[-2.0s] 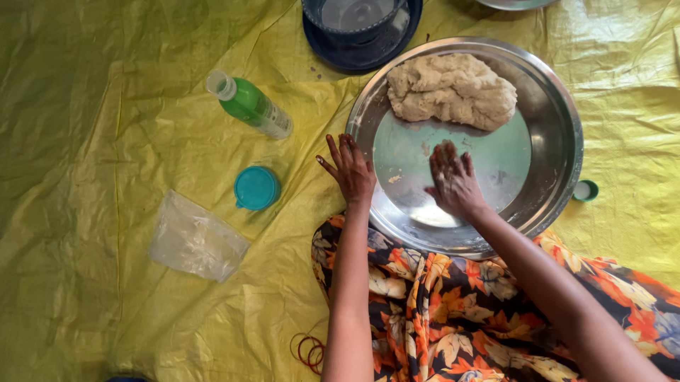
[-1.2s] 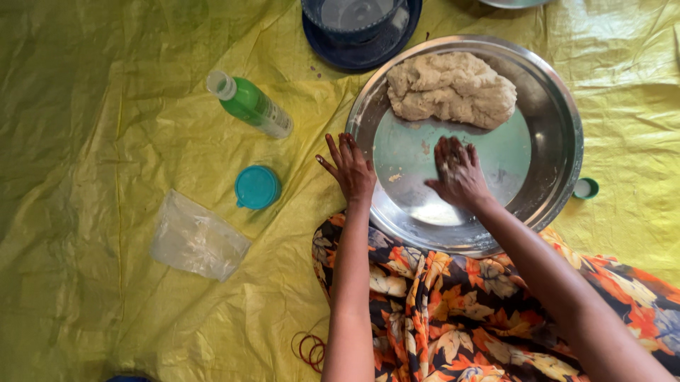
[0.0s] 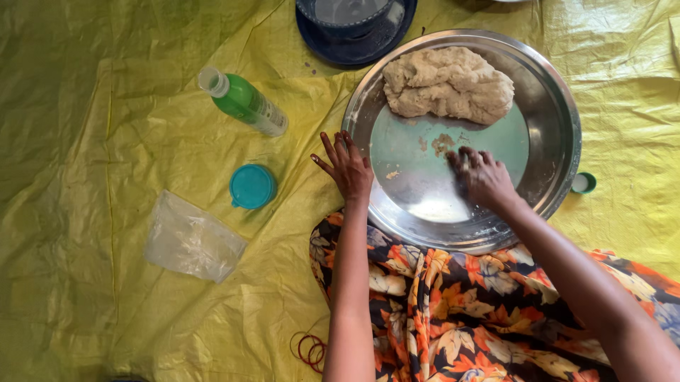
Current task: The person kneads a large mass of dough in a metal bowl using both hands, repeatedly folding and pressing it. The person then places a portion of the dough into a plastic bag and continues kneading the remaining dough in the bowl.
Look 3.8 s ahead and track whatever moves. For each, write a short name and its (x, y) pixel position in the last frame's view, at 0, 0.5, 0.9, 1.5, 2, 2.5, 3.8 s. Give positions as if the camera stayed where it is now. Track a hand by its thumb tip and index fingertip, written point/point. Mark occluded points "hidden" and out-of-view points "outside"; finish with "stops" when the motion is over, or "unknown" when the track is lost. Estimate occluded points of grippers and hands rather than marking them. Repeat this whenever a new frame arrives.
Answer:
right hand: (459, 180)/(454, 153) (450, 161)/(435, 137) (443, 164)/(435, 141) (455, 177)/(444, 155) (466, 171)/(443, 151) (453, 187)/(444, 165) (419, 181)/(438, 149)

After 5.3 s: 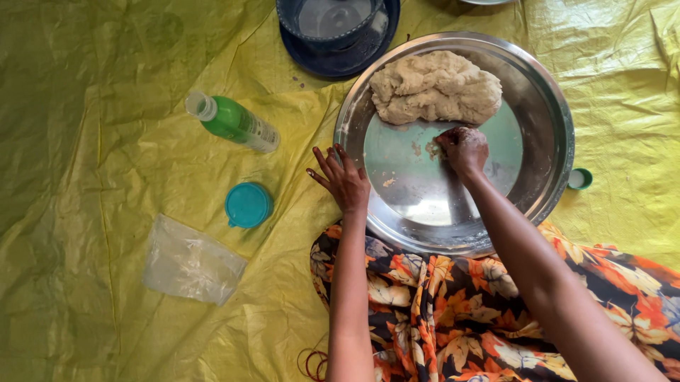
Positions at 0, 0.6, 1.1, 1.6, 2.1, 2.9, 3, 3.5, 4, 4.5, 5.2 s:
right hand: (439, 138)/(443, 136) (513, 105)/(515, 118) (489, 157)/(492, 141) (477, 86)/(490, 73) (496, 70)/(482, 100) (552, 89)/(506, 81) (532, 61)/(487, 60) (516, 69)/(483, 73) (488, 123)/(517, 81) (423, 206)/(434, 168) (432, 204)/(435, 169)

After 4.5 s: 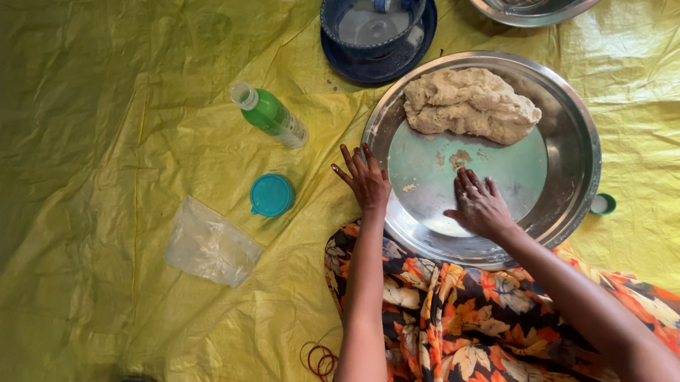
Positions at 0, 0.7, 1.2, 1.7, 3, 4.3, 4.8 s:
right hand: (442, 211)/(457, 174) (452, 210)/(457, 175) (449, 206)/(457, 168) (437, 198)/(453, 157) (430, 191)/(453, 151) (446, 209)/(455, 172) (441, 210)/(473, 166)

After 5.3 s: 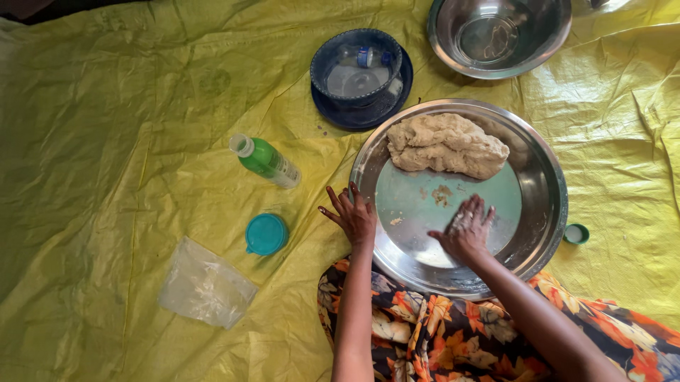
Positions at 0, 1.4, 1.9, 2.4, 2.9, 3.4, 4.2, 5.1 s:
large mass of beige dough: (446, 145) (446, 145) (446, 150) (431, 216) (467, 225) (455, 221) (444, 232) (436, 224)
wide shallow steel basin: (458, 199) (458, 199) (459, 198) (461, 202) (459, 203) (453, 214) stops
left hand: (368, 205)/(350, 184) (362, 205)/(348, 182) (363, 201)/(347, 191) (360, 195)/(351, 188) (365, 196)/(349, 186) (376, 199)/(345, 183) (452, 232)/(447, 190) (406, 209)/(408, 189)
right hand: (423, 224)/(452, 190) (419, 184)/(418, 117) (413, 158)/(411, 134) (396, 242)/(386, 231) (480, 244)/(450, 246) (480, 233)/(483, 211) (466, 261)/(461, 192) (422, 204)/(422, 187)

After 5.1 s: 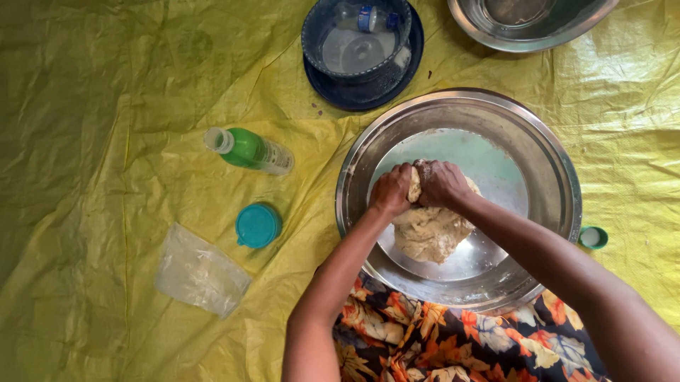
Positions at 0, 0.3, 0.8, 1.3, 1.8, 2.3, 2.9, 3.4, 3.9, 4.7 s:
large mass of beige dough: (433, 218) (434, 229) (438, 239) (428, 233) (434, 235) (436, 241) (432, 234) (439, 247) (440, 242) (426, 178)
wide shallow steel basin: (458, 202) (458, 202) (458, 202) (458, 202) (458, 202) (458, 202) (458, 202) (458, 202) (458, 202) (453, 217)
left hand: (404, 198)/(405, 176) (417, 202)/(419, 190) (405, 252)/(413, 204) (419, 232)/(412, 180) (414, 218)/(415, 198) (419, 257)/(418, 202) (411, 207)/(409, 193) (433, 285)/(426, 219) (400, 217)/(406, 189) (358, 181)/(342, 180)
right hand: (420, 195)/(421, 175) (435, 211)/(427, 186) (451, 250)/(419, 204) (430, 225)/(412, 188) (440, 221)/(428, 199) (450, 258)/(420, 192) (435, 220)/(424, 191) (456, 278)/(438, 218) (437, 277)/(411, 244) (432, 150)/(434, 146)

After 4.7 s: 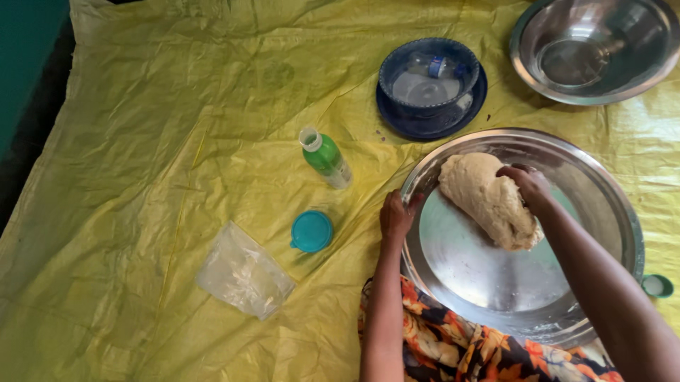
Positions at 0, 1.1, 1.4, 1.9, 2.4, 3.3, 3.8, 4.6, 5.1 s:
large mass of beige dough: (489, 201) (465, 226) (452, 230) (465, 202) (536, 227) (501, 204) (535, 213) (535, 235) (505, 216)
wide shallow steel basin: (521, 238) (525, 237) (508, 238) (512, 227) (512, 229) (507, 232) (518, 235) (508, 229) (507, 211)
left hand: (420, 195)/(400, 193) (365, 207)/(409, 197) (389, 200)/(396, 196) (407, 196)/(393, 187) (405, 196)/(392, 189) (415, 193)/(402, 166) (420, 199)/(404, 184) (410, 203)/(390, 194) (408, 179)/(391, 176)
right hand: (501, 173)/(500, 172) (392, 218)/(397, 210) (419, 259)/(409, 203) (449, 163)/(473, 149) (556, 245)/(582, 226) (505, 172)/(459, 181) (546, 242)/(583, 198) (573, 273)/(557, 197) (513, 260)/(495, 201)

